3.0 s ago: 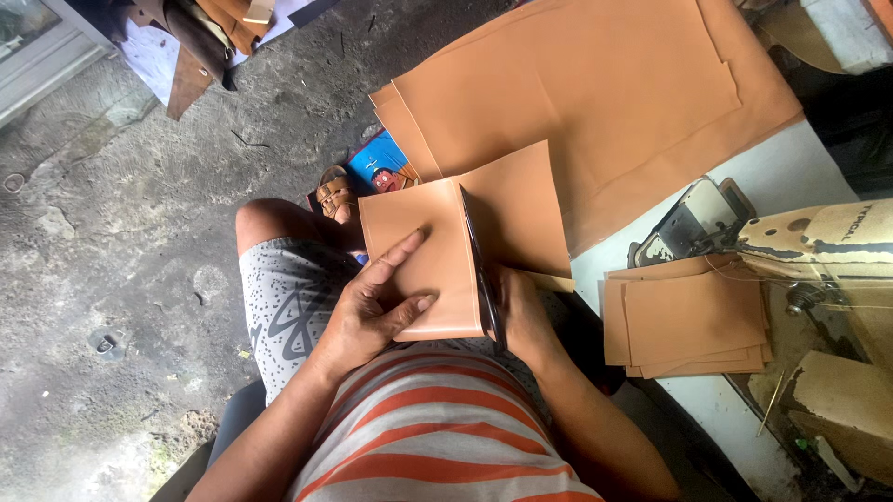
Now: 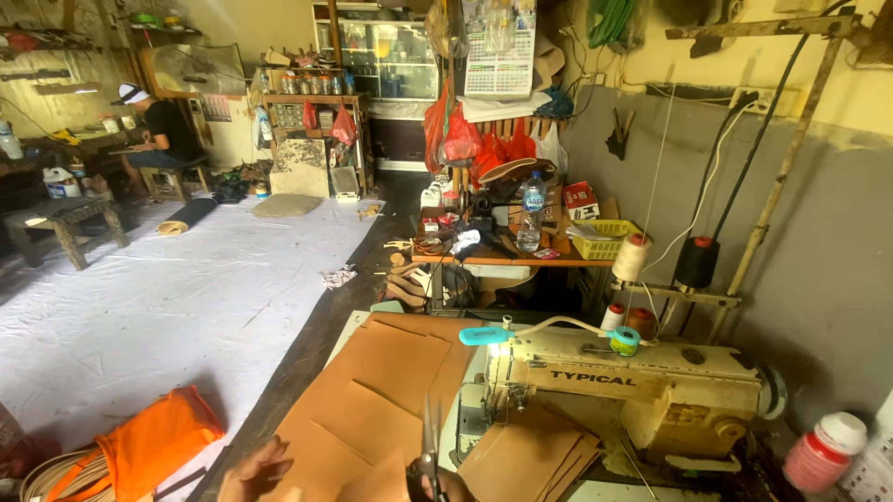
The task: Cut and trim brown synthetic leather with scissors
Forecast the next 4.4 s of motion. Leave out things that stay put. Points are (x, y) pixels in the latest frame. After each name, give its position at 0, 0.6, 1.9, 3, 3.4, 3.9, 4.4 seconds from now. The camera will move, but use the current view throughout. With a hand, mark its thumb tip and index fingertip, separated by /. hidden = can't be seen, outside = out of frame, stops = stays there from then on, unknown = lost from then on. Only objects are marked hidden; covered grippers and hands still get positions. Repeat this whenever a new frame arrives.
black-handled metal scissors: (431, 457) (475, 443) (387, 425) (376, 473) (372, 472) (374, 466) (372, 461)
brown leather rectangle: (374, 485) (383, 484) (325, 440) (298, 415) (293, 417) (296, 413) (304, 419)
right hand: (424, 468)/(425, 476) (416, 472)/(429, 479) (347, 456)/(362, 453) (364, 501)/outside (361, 501)/outside (363, 492)/outside (360, 488)/(383, 501)

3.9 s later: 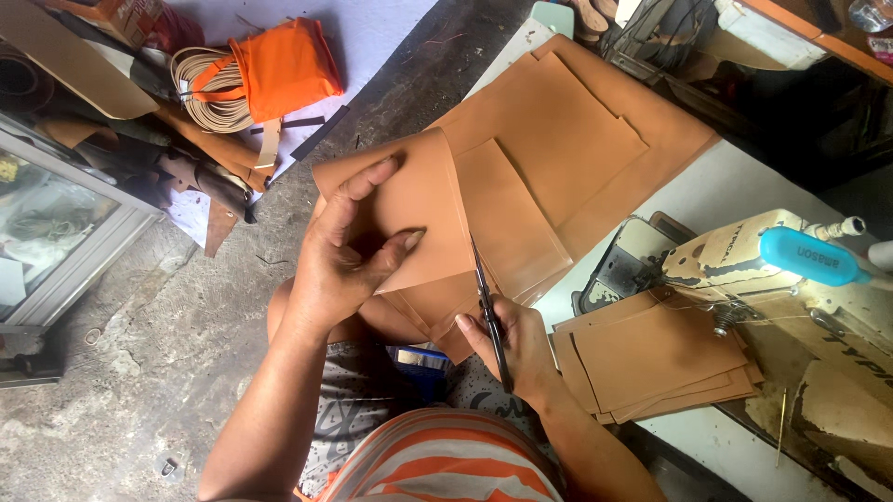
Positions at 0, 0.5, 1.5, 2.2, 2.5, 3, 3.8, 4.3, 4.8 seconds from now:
black-handled metal scissors: (484, 290) (485, 286) (492, 292) (494, 290) (494, 289) (497, 288) (496, 287) (500, 284) (503, 284)
brown leather rectangle: (412, 212) (419, 223) (431, 239) (434, 242) (434, 245) (435, 253) (433, 253) (438, 259) (449, 276)
left hand: (421, 236)/(393, 158) (421, 248)/(399, 170) (434, 267)/(420, 191) (440, 276)/(428, 196) (439, 276)/(425, 197) (447, 279)/(441, 210) (453, 290)/(447, 215) (453, 295)/(448, 219) (457, 298)/(459, 226)
right hand: (462, 314)/(481, 337) (461, 313)/(481, 334) (462, 309)/(479, 323) (460, 304)/(484, 318) (469, 305)/(488, 326) (460, 303)/(476, 320) (467, 309)/(479, 329) (467, 305)/(481, 324) (472, 302)/(482, 311)

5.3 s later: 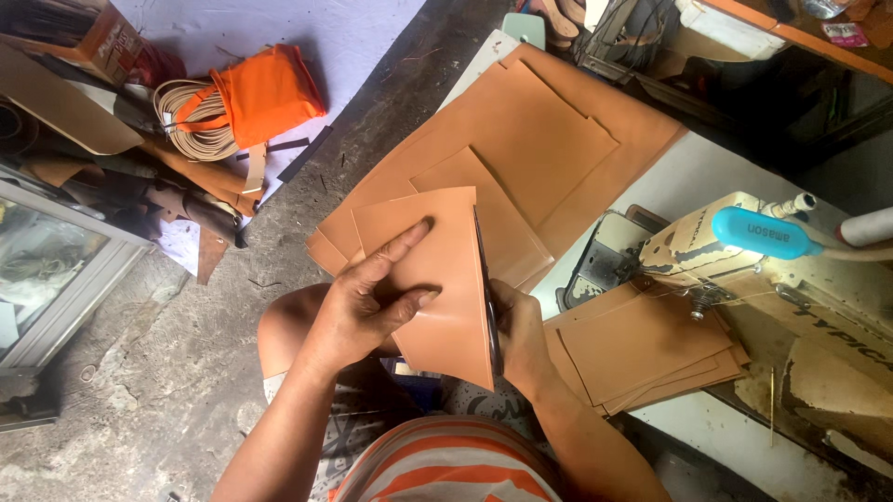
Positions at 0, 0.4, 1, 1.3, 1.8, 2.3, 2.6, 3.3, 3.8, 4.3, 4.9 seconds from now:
black-handled metal scissors: (487, 284) (494, 282) (528, 265) (545, 265) (600, 430) (768, 442) (749, 411) (652, 385) (559, 342) (477, 316) (475, 299)
brown leather rectangle: (433, 282) (442, 295) (442, 334) (442, 338) (492, 408) (648, 356) (636, 352) stops
brown leather rectangle: (493, 220) (493, 220) (493, 220) (493, 220) (493, 220) (493, 220) (493, 220) (488, 228) (496, 269) (400, 231) (395, 225)
left hand: (436, 303)/(432, 229) (439, 315)/(439, 242) (431, 352)/(385, 238) (401, 385)/(393, 272) (442, 422)/(475, 372) (440, 270)/(442, 247) (445, 251)/(428, 237) (472, 283)/(451, 256) (477, 256)/(490, 232) (421, 253)/(377, 178) (414, 247)/(368, 182)
right hand: (458, 302)/(469, 321) (465, 301)/(472, 309) (504, 309)/(484, 291) (509, 319)/(493, 304) (547, 454)/(570, 403) (686, 389)/(700, 414) (703, 385)/(719, 406) (612, 381)/(623, 397) (520, 370)/(532, 375) (452, 341)/(461, 334) (450, 322)/(468, 331)

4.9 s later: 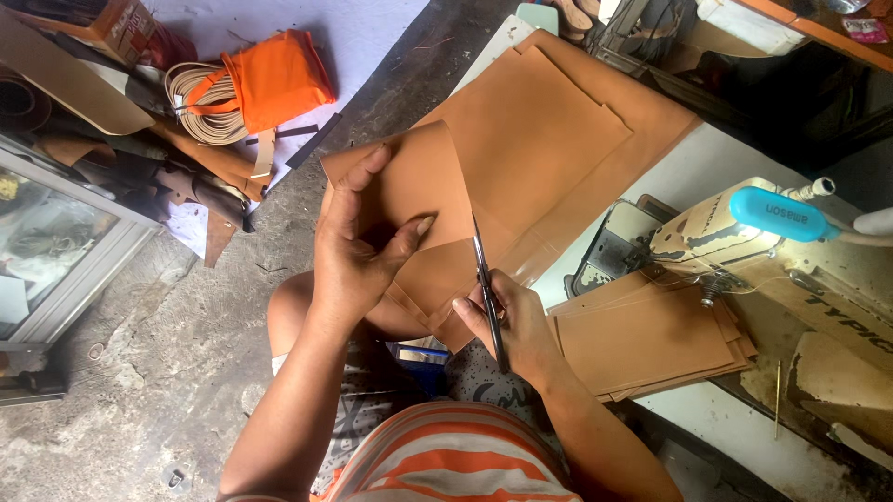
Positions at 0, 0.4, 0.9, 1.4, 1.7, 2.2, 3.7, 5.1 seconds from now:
brown leather rectangle: (412, 192) (412, 194) (409, 196) (414, 205) (419, 211) (415, 222) (423, 232) (428, 231)
left hand: (427, 222)/(383, 153) (427, 225)/(384, 157) (426, 228)/(381, 159) (431, 235)/(388, 166) (437, 241)/(397, 172) (429, 231)/(398, 182) (438, 256)/(409, 184) (448, 263)/(424, 188)

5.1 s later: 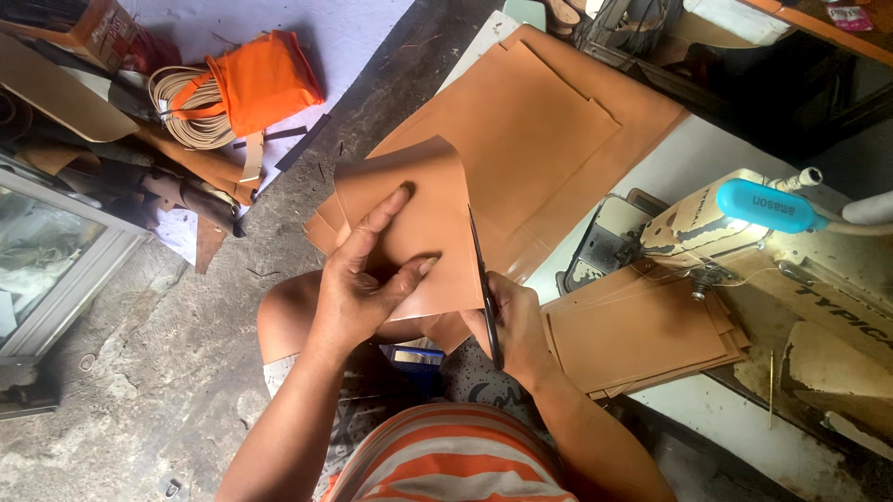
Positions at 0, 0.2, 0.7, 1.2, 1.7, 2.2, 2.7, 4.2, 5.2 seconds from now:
black-handled metal scissors: (484, 279) (483, 277) (486, 277) (489, 281) (486, 279) (488, 284) (491, 279) (501, 272) (509, 271)
brown leather rectangle: (419, 234) (419, 235) (417, 232) (424, 242) (417, 243) (423, 250) (430, 245) (451, 274) (460, 280)
left hand: (439, 266)/(412, 191) (432, 259)/(406, 191) (433, 266)/(412, 191) (435, 267)/(421, 207) (433, 267)/(421, 206) (435, 266)/(425, 209) (445, 275)/(434, 208) (457, 299)/(454, 232) (462, 312)/(466, 244)
right hand: (461, 293)/(483, 315) (464, 295)/(483, 316) (461, 292)/(478, 308) (461, 296)/(480, 322) (456, 297)/(472, 316) (466, 307)/(478, 323) (466, 302)/(481, 314) (475, 293)/(486, 300) (485, 290)/(491, 303)

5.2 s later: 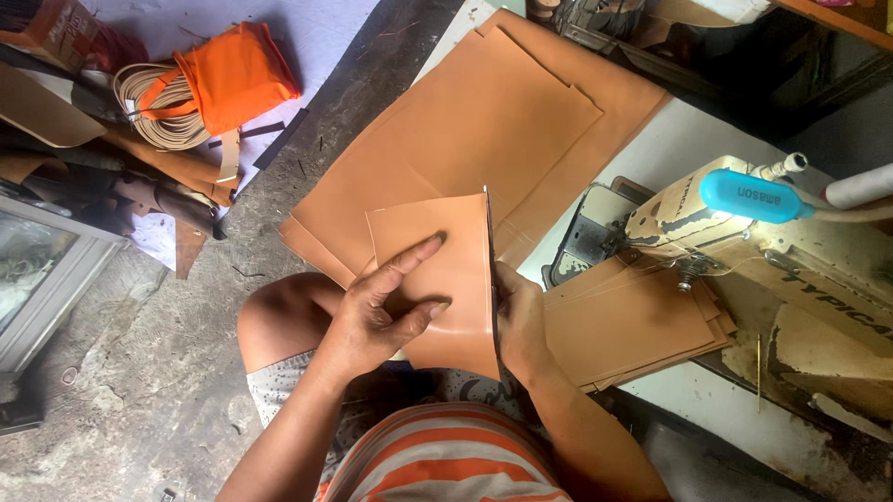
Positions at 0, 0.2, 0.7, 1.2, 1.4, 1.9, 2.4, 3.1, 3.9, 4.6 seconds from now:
black-handled metal scissors: (494, 268) (495, 267) (547, 226) (499, 264) (480, 279) (507, 261) (489, 291) (549, 333) (513, 297) (546, 349)
brown leather rectangle: (441, 282) (436, 281) (429, 263) (406, 230) (389, 225) (404, 226) (411, 261) (458, 319) (462, 338) (431, 296)
left hand: (445, 315)/(446, 244) (435, 317)/(437, 244) (425, 306)/(408, 259) (421, 270)/(389, 195) (406, 240)/(370, 172) (417, 270)/(386, 200) (403, 246)/(383, 192) (412, 289)/(421, 277) (445, 323)/(449, 285) (418, 309)/(401, 266)
right hand: (469, 288)/(477, 301) (470, 285)/(478, 303) (477, 260)/(499, 277) (452, 311)/(450, 313) (443, 315)/(451, 311) (441, 290)/(452, 284) (451, 332)/(471, 333) (526, 382)/(534, 373) (495, 367)/(452, 342) (469, 367)/(471, 339)

